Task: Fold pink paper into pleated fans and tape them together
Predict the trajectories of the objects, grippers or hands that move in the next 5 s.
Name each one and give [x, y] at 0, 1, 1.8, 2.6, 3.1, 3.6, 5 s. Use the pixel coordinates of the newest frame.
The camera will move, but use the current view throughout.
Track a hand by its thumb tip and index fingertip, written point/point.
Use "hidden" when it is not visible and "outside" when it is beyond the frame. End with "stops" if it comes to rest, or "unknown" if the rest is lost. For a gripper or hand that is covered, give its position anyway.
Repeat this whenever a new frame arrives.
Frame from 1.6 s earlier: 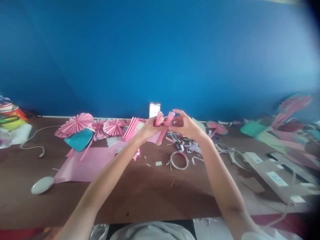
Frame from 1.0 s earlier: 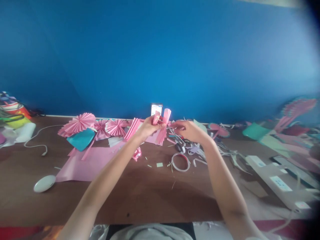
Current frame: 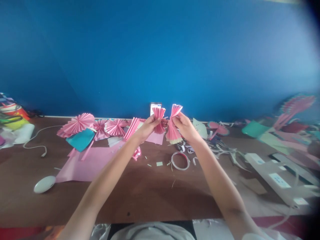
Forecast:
pink pleated paper fan, pinched in the middle: [174, 123] [173, 123] [180, 120] [178, 120] [182, 119] [171, 132] [162, 149]
small pink pleated paper: [159, 120] [153, 131] [159, 123] [162, 127] [146, 134] stops
pink pleated sheet with taped edges: [132, 129] [132, 129] [132, 129] [132, 129] [134, 125] hidden [161, 122]
left hand: [163, 119]/[165, 120] [154, 136]/[150, 133] [164, 121]/[164, 129] [163, 127]/[166, 127] [144, 129]/[140, 122] unknown
right hand: [172, 116]/[170, 118] [172, 119]/[171, 118] [177, 113]/[178, 116] [176, 114]/[177, 116] [179, 113]/[179, 115] [167, 127]/[166, 124] [165, 122]/[168, 126]

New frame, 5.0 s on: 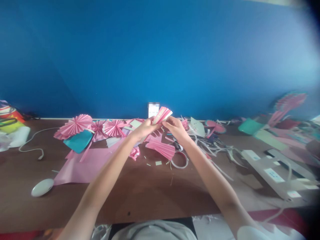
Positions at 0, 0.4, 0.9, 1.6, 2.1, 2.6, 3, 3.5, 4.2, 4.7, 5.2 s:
pink pleated paper fan, pinched in the middle: [160, 147] [160, 147] [160, 147] [160, 147] [160, 147] [161, 147] [162, 147] [163, 136] [162, 141] [151, 152] [151, 152]
pink pleated sheet with taped edges: [158, 121] [157, 123] [146, 118] [156, 123] [158, 123] [147, 119] [147, 120] [147, 119] [147, 121] [151, 123] [156, 125]
left hand: [161, 126]/[161, 119] [157, 120]/[155, 117] [153, 114]/[153, 116] [158, 122]/[156, 117] [155, 118]/[153, 115] [146, 110]/[145, 112] [146, 111]/[146, 112] [144, 110]/[144, 111] [147, 113]/[145, 112] unknown
right hand: [162, 121]/[165, 125] [164, 120]/[165, 123] [157, 143]/[158, 136] [166, 118]/[165, 122] [168, 118]/[173, 123] unknown

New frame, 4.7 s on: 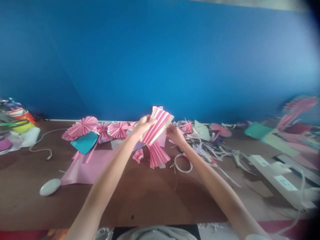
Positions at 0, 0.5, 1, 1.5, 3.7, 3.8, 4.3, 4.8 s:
pink pleated sheet with taped edges: [156, 125] [160, 127] [163, 127] [164, 128] [167, 128] [166, 131] [166, 134] [166, 134]
right hand: [167, 131]/[166, 132] [167, 124]/[170, 128] [171, 121]/[170, 124] [174, 121]/[175, 124] [181, 119]/[180, 112] [182, 120]/[177, 117] [179, 118]/[177, 117] [179, 119]/[177, 115]

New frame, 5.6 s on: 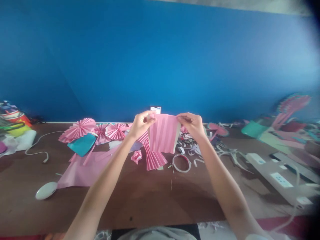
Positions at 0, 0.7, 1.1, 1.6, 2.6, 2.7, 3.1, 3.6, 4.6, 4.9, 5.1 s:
pink pleated sheet with taped edges: [164, 133] [164, 133] [163, 138] [166, 140] [171, 144] [170, 144] [171, 143] [169, 141] [172, 145] [169, 144] [169, 144]
left hand: [158, 120]/[157, 113] [158, 118]/[157, 119] [160, 125]/[162, 121] [166, 126]/[167, 125] [167, 124]/[171, 122] [167, 125]/[172, 123] [167, 124]/[170, 123] [166, 125]/[170, 121] [166, 132]/[169, 132] unknown
right hand: [178, 119]/[176, 117] [178, 119]/[177, 120] [174, 122]/[171, 124] [170, 124]/[169, 115] [173, 123]/[167, 117] [173, 123]/[168, 117] [172, 123]/[168, 119] [171, 122]/[168, 124] [170, 126]/[165, 127] [170, 129]/[166, 130] [171, 128]/[168, 130]

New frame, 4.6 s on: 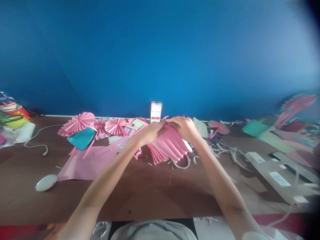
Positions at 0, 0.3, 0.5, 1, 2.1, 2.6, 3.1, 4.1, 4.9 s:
pink pleated sheet with taped edges: [171, 141] [169, 140] [169, 140] [170, 136] [173, 142] [170, 136] [171, 130] [172, 132] [169, 139]
right hand: [170, 122]/[165, 123] [170, 125]/[166, 126] [172, 124]/[168, 126] [175, 123]/[171, 125] [181, 120]/[178, 123] [182, 117]/[179, 116] [184, 112]/[184, 111] [195, 115]/[189, 115] [176, 122]/[171, 116]

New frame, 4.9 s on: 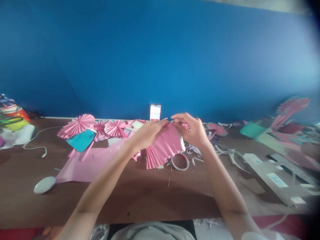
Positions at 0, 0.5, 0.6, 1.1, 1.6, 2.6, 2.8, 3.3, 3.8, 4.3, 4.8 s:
pink pleated sheet with taped edges: [167, 140] [168, 139] [168, 139] [167, 144] [169, 148] [169, 144] [168, 144] [171, 142] [171, 143] [164, 139] [167, 146]
left hand: [169, 127]/[171, 125] [170, 126]/[169, 129] [169, 126]/[169, 128] [163, 127]/[163, 129] [166, 129]/[165, 131] [165, 128]/[166, 131] [165, 129]/[166, 133] [160, 128]/[154, 135] [158, 129]/[155, 135] [161, 125]/[163, 130] [168, 126]/[164, 131]
right hand: [175, 124]/[170, 119] [175, 121]/[171, 116] [174, 121]/[170, 118] [174, 121]/[170, 122] [173, 124]/[171, 126] [171, 127]/[168, 127] [173, 127]/[169, 127] [177, 121]/[176, 121] [179, 120]/[176, 121] [172, 120]/[165, 121] [173, 120]/[167, 120]

